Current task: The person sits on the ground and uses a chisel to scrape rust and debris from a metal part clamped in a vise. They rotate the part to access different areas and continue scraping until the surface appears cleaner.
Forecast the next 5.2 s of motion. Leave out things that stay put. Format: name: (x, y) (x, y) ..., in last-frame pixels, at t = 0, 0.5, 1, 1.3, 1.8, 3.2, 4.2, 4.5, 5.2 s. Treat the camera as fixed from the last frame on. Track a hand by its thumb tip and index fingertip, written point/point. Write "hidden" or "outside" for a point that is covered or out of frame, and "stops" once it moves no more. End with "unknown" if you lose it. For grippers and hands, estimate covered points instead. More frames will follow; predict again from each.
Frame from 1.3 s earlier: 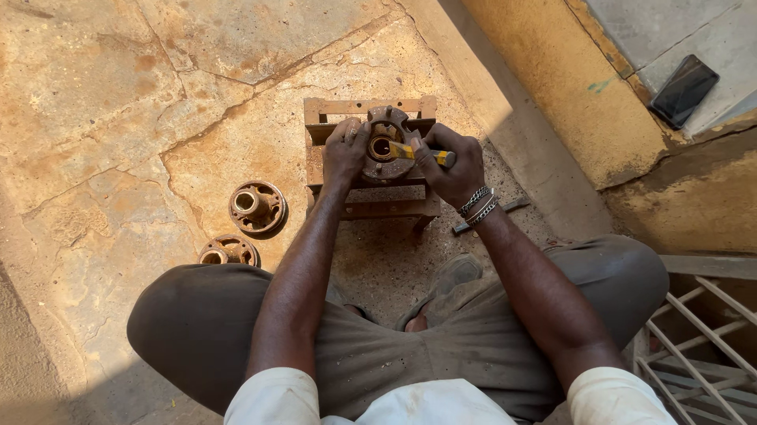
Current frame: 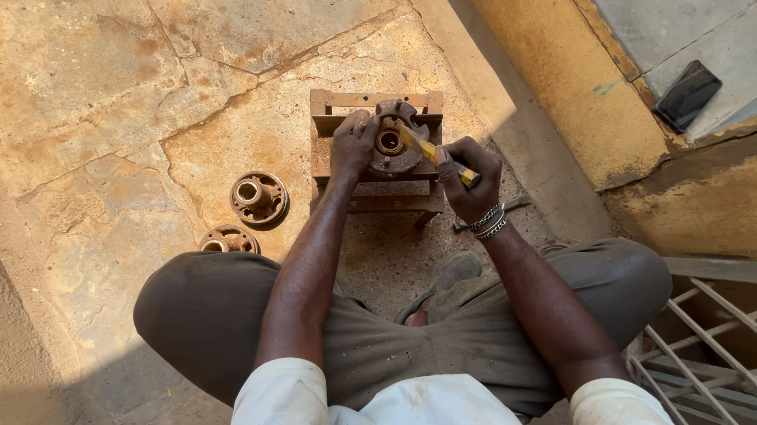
yellow-handled chisel: (436, 157) (446, 150) (449, 150) (446, 141) (442, 152) (439, 151) (438, 156) (439, 160) (434, 143)
right hand: (429, 152)/(437, 160) (440, 140)/(444, 150) (437, 135)/(445, 144) (439, 131)/(445, 138) (438, 137)/(446, 148) (428, 141)/(435, 146) (438, 149)/(448, 156) (434, 154)/(443, 163) (410, 154)/(442, 110)

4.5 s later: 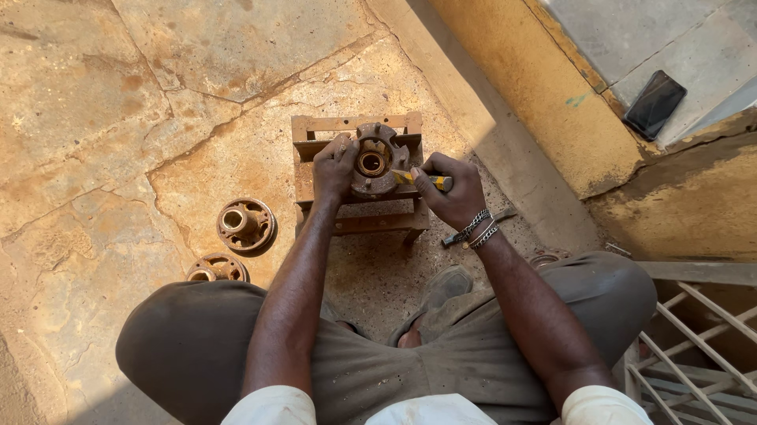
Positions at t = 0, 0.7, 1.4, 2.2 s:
yellow-handled chisel: (421, 179) (415, 163) (398, 162) (416, 159)
left hand: (354, 146)/(352, 149) (358, 143)/(357, 144) (369, 152)/(367, 153) (362, 145)/(360, 147)
right hand: (416, 174)/(426, 182) (393, 174)/(421, 132) (403, 175)/(410, 138) (412, 163)/(428, 139)

